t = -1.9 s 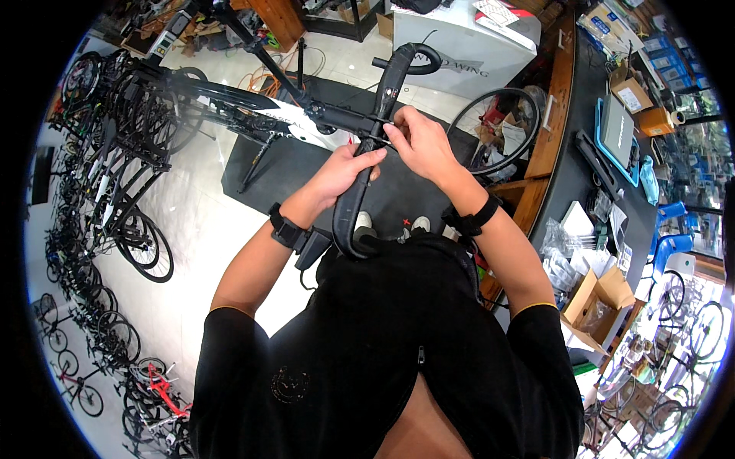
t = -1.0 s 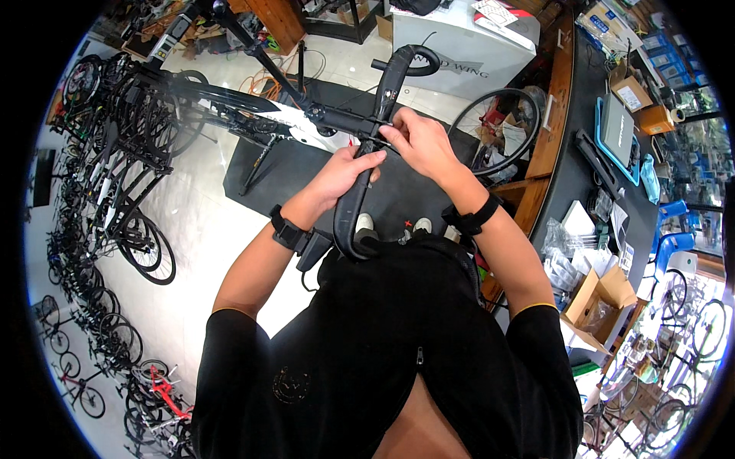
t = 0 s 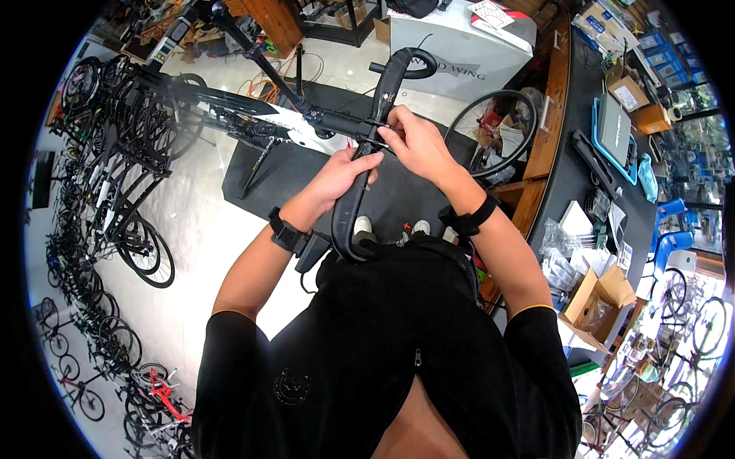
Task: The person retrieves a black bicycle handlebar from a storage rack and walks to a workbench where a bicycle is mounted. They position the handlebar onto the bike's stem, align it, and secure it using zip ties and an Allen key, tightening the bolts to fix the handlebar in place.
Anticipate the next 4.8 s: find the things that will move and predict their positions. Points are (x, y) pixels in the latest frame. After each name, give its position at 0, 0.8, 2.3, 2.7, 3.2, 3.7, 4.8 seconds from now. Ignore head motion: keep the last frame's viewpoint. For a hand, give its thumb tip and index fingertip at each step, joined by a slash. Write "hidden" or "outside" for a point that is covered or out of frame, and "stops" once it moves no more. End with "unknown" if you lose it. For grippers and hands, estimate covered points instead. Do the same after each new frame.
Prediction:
right hand: (385, 127)/(396, 128) (383, 139)/(397, 138) (380, 147)/(390, 151) stops

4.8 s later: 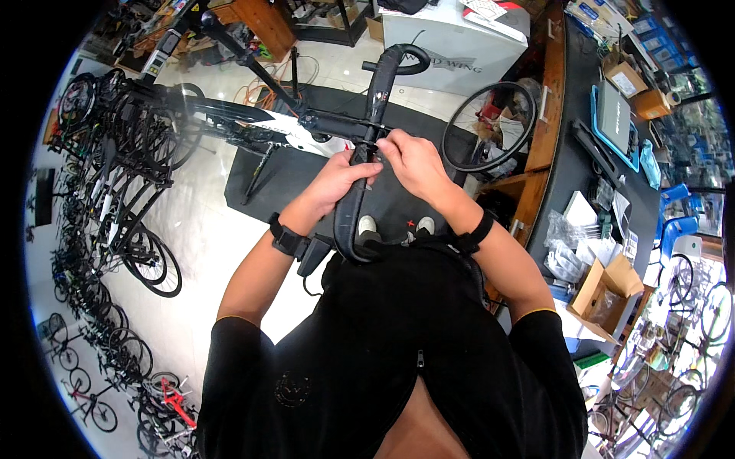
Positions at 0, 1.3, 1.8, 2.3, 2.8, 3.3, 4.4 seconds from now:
left hand: (380, 165)/(379, 166) (379, 165)/(378, 167) (373, 165)/(374, 168) (359, 174)/(364, 184) (362, 165)/(369, 178) (363, 164)/(371, 175) unknown

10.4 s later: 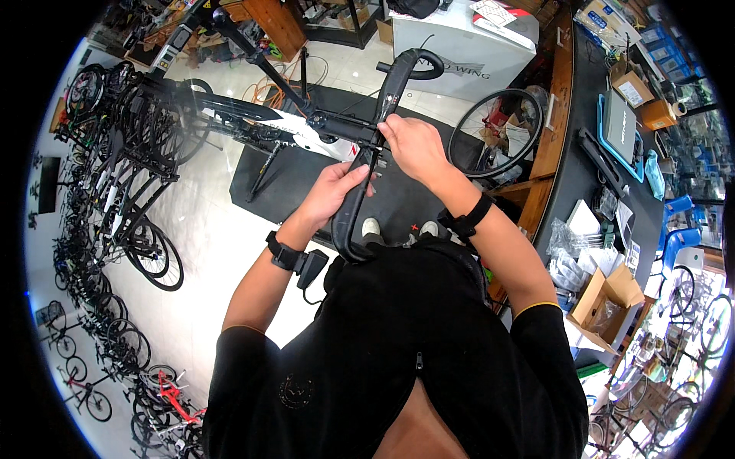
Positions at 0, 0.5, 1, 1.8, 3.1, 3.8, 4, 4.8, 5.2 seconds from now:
right hand: (382, 132)/(394, 131) (380, 131)/(394, 129) (378, 129)/(393, 130) (373, 152)/(390, 151) stops

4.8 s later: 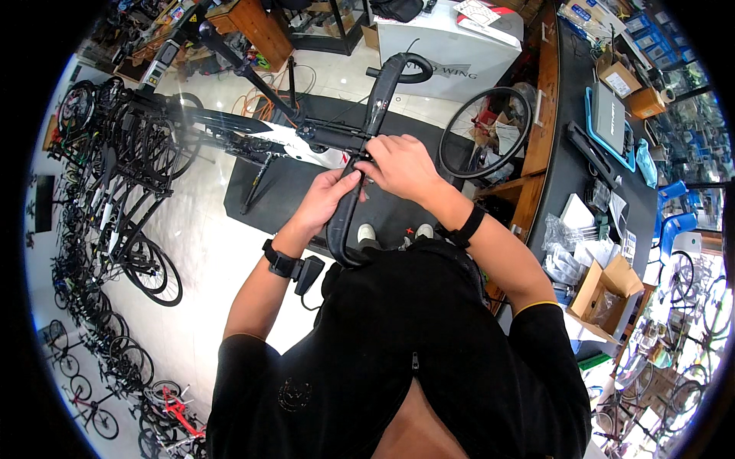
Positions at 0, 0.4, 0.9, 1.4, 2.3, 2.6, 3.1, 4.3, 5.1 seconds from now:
black drop handlebar: (365, 145) (365, 143) (365, 143) (364, 142) (324, 146) (346, 117) (388, 102) hidden (335, 244)
left hand: (357, 173)/(367, 183) (358, 173)/(367, 183) (357, 172)/(368, 183) (357, 174)/(368, 184) (330, 172)/(338, 172) (334, 165)/(339, 162) (360, 145)/(365, 138) (399, 351)/(415, 337) (366, 290)/(376, 275)
right hand: (362, 160)/(379, 156) (364, 158)/(380, 156) (365, 159)/(379, 155) (363, 161)/(376, 155) (350, 170)/(358, 157) (333, 154)/(346, 151) (377, 160)/(395, 160) (425, 287)/(399, 292) (430, 304)/(424, 310)

